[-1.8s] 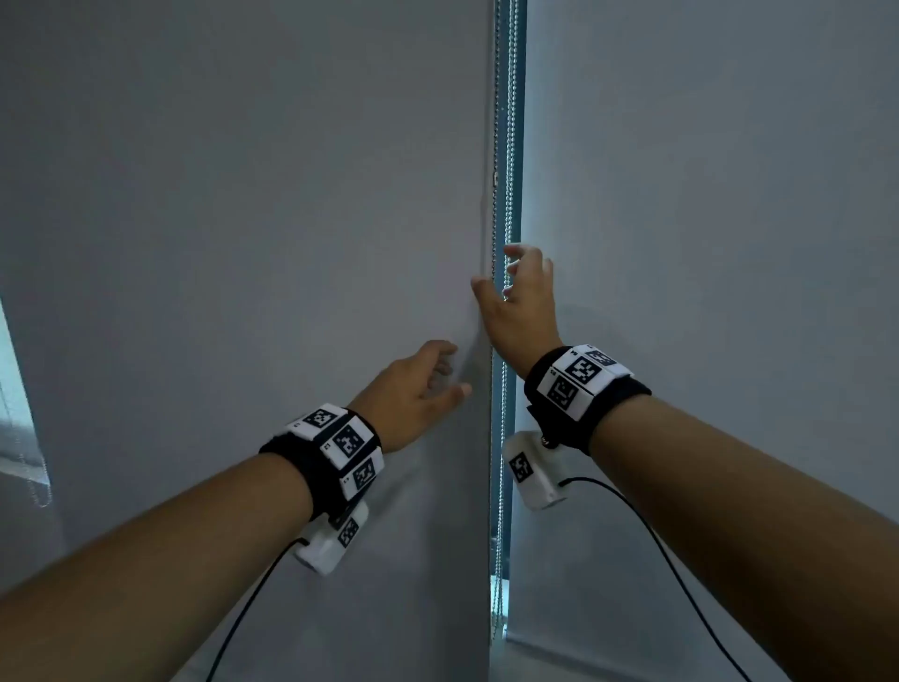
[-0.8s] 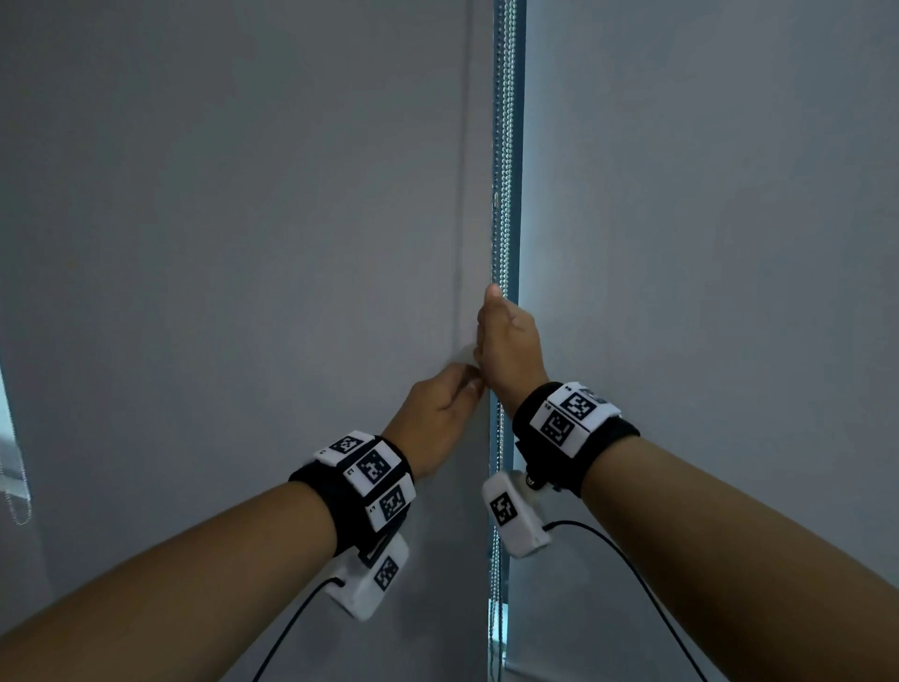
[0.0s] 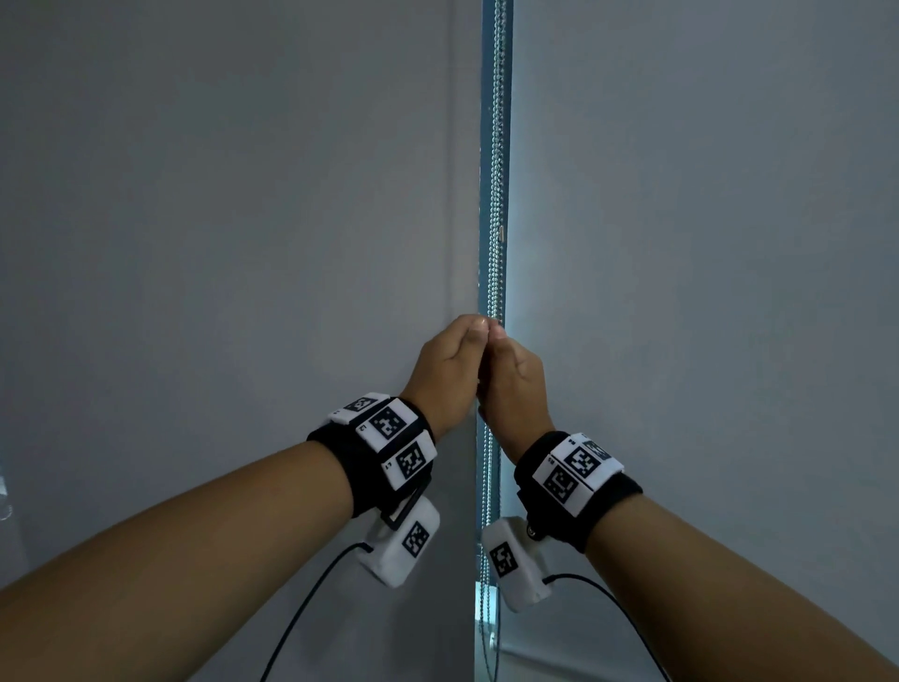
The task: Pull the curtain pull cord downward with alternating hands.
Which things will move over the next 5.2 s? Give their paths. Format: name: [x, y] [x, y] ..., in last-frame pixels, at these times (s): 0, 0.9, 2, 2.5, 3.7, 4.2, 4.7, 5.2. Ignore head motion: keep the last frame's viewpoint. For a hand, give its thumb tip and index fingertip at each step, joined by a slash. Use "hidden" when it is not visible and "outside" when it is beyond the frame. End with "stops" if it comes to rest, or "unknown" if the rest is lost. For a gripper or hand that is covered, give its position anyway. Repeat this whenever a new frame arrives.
metal beaded pull cord: [493, 337] [486, 404] [488, 390] [496, 389] [481, 400] [493, 399] [493, 377] [489, 379]
gray roller blind: [239, 337] [268, 370] [272, 347] [270, 345] [280, 326] [283, 320] [281, 306] [285, 292]
left hand: [481, 321]/[503, 330] [485, 353]/[493, 383] [485, 449]/[507, 456] [480, 348]/[505, 348] [488, 463]/[487, 464] [463, 425]/[489, 429] [477, 286]/[518, 300] [487, 311]/[494, 350]
right hand: [498, 327]/[473, 361] [472, 439]/[474, 475] [488, 297]/[492, 338] [496, 365]/[487, 411] [482, 275]/[475, 317] [497, 305]/[504, 345] [490, 364]/[497, 404] [479, 421]/[473, 455]

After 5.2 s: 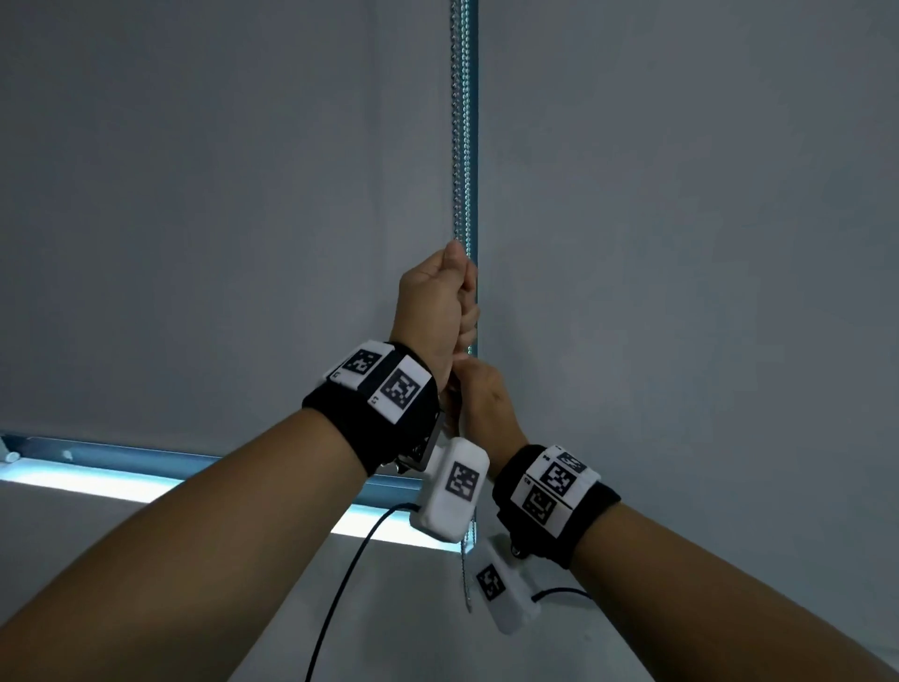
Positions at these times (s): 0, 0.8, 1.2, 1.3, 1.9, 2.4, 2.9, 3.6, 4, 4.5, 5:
metal beaded pull cord: [461, 316] [471, 323] [470, 320] [476, 317] [478, 303] [466, 312] [463, 304] [462, 312] [473, 307] [465, 298] [454, 310]
gray roller blind: [228, 226] [232, 200] [229, 196] [223, 191] [222, 166] [222, 162] [215, 137] [205, 126] [221, 114] [228, 93] [224, 85]
left hand: [457, 244]/[465, 285] [481, 379]/[486, 400] [478, 374]/[508, 407] [469, 364]/[506, 384] [449, 259]/[491, 267] [467, 197]/[484, 231] [457, 273]/[472, 304] [471, 342]/[485, 361] [440, 286]/[479, 315] [461, 175]/[497, 213] [455, 209]/[461, 253]
right hand: [452, 362]/[447, 396] [469, 196]/[436, 227] [465, 197]/[481, 236] [469, 196]/[484, 238] [482, 259]/[471, 304] [465, 319]/[455, 349] [480, 314]/[459, 306] [456, 166]/[466, 215] [471, 213]/[478, 263] [459, 296]/[468, 339] [467, 318]/[444, 342]

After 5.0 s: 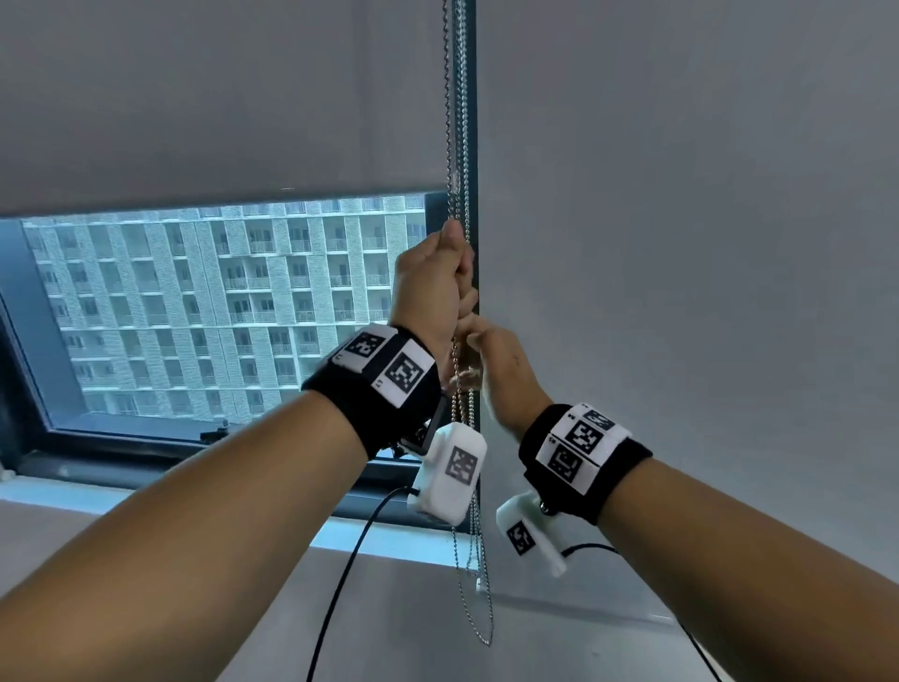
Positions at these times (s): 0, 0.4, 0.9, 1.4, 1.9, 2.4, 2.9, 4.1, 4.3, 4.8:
metal beaded pull cord: [458, 323] [465, 314] [472, 322] [490, 300] [477, 303] [475, 318] [468, 306] [477, 312] [477, 300] [471, 311]
gray roller blind: [226, 103] [224, 70] [216, 52] [185, 26] outside outside hidden hidden hidden hidden
left hand: [458, 223]/[464, 267] [471, 312]/[477, 345] [483, 337]/[495, 367] [453, 265]/[492, 297] [469, 177]/[510, 208] [477, 212]/[490, 250] [475, 320]/[483, 349] [454, 233]/[498, 263] [466, 199]/[511, 227] [464, 197]/[480, 234]
right hand: [470, 331]/[448, 356] [470, 206]/[436, 225] [465, 181]/[476, 233] [489, 211]/[494, 265] [474, 312]/[480, 356] [482, 333]/[471, 362] [471, 186]/[439, 213] [478, 267]/[471, 320] [474, 296]/[486, 340] [469, 333]/[475, 372]

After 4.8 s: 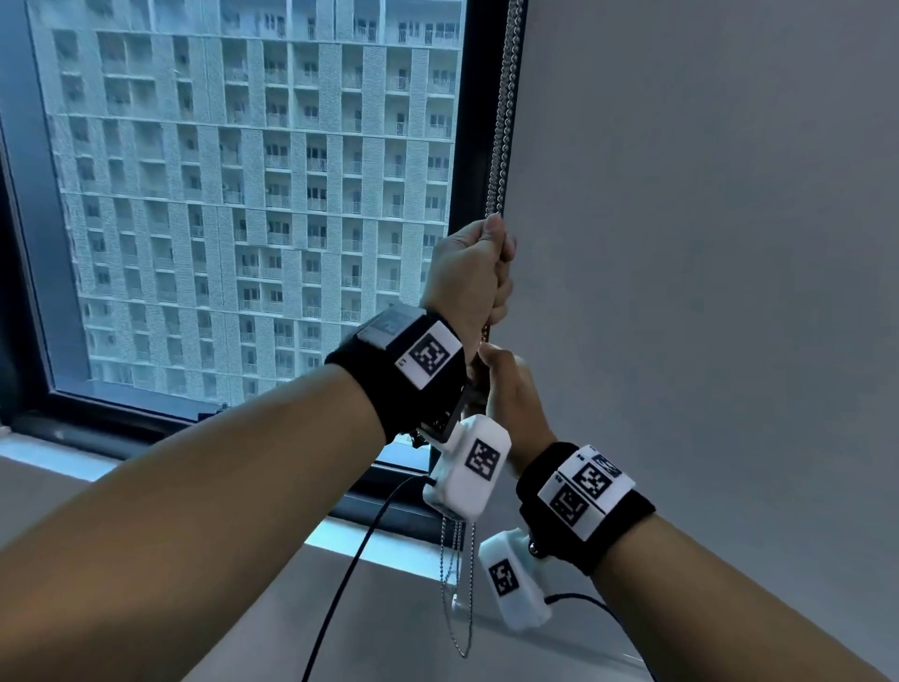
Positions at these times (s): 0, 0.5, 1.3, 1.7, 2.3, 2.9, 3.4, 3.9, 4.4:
left hand: [493, 218]/[505, 254] [481, 296]/[489, 332] [463, 328]/[497, 362] [470, 251]/[511, 284] [491, 232]/[497, 272] [483, 317]/[486, 350] [484, 349]/[494, 377] [465, 291]/[502, 329] [505, 191]/[537, 222]
right hand: [481, 347]/[483, 385] [503, 284]/[474, 282] [498, 242]/[503, 275] [494, 293]/[475, 320] [475, 357]/[467, 397] [494, 240]/[467, 247] [494, 209]/[500, 252] [506, 252]/[500, 295] [505, 275]/[504, 321]

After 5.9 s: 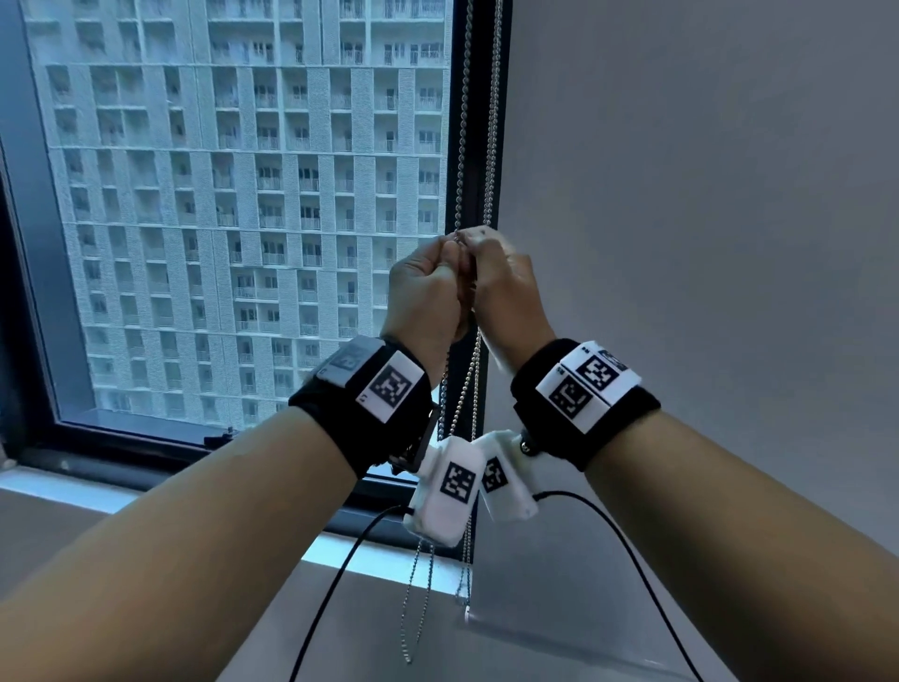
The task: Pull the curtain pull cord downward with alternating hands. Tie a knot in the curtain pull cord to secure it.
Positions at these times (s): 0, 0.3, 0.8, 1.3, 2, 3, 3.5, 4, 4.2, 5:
metal beaded pull cord: [457, 323] [454, 309] [447, 297] [475, 301] [478, 304] [485, 304] [486, 303] [478, 311] [483, 296] [488, 281]
left hand: [454, 248]/[468, 271] [452, 256]/[466, 270] [448, 267]/[467, 278] [471, 307]/[483, 329] [482, 321]/[492, 324] [474, 313]/[481, 312] [485, 253]/[492, 251] [471, 251]/[487, 264] [473, 250]/[489, 268] [475, 290]/[480, 266]
right hand: [468, 240]/[452, 261] [460, 215]/[431, 238] [452, 143]/[421, 180] [481, 149]/[488, 184] [477, 218]/[473, 231] [483, 251]/[492, 245] [476, 302]/[472, 312] [498, 312]/[520, 318] [498, 269]/[519, 277] [477, 234]/[453, 240]

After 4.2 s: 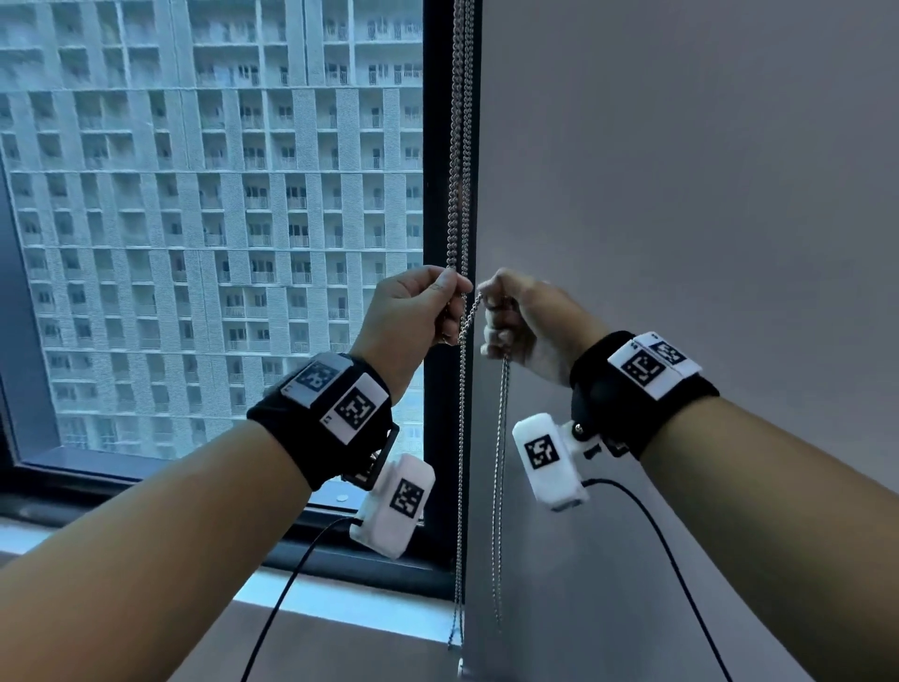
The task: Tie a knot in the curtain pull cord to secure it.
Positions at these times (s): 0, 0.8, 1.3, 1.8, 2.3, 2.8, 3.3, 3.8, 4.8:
metal beaded pull cord: [465, 323] [470, 307] [456, 306] [451, 301] [439, 296] [441, 284] [454, 275] [453, 279] [452, 291]
left hand: [452, 274]/[470, 293] [456, 317]/[461, 290] [430, 294]/[426, 306] [451, 291]/[465, 305] [425, 273]/[446, 278] [416, 291]/[436, 274] [407, 299]/[422, 287] [454, 339]/[445, 355] [453, 305]/[445, 313]
right hand: [480, 293]/[503, 302] [455, 257]/[430, 263] [457, 254]/[444, 265] [450, 262]/[446, 270] [441, 255]/[439, 270] [428, 277]/[432, 283] [456, 290]/[453, 286] [457, 287]/[450, 292] [451, 276]/[458, 267]

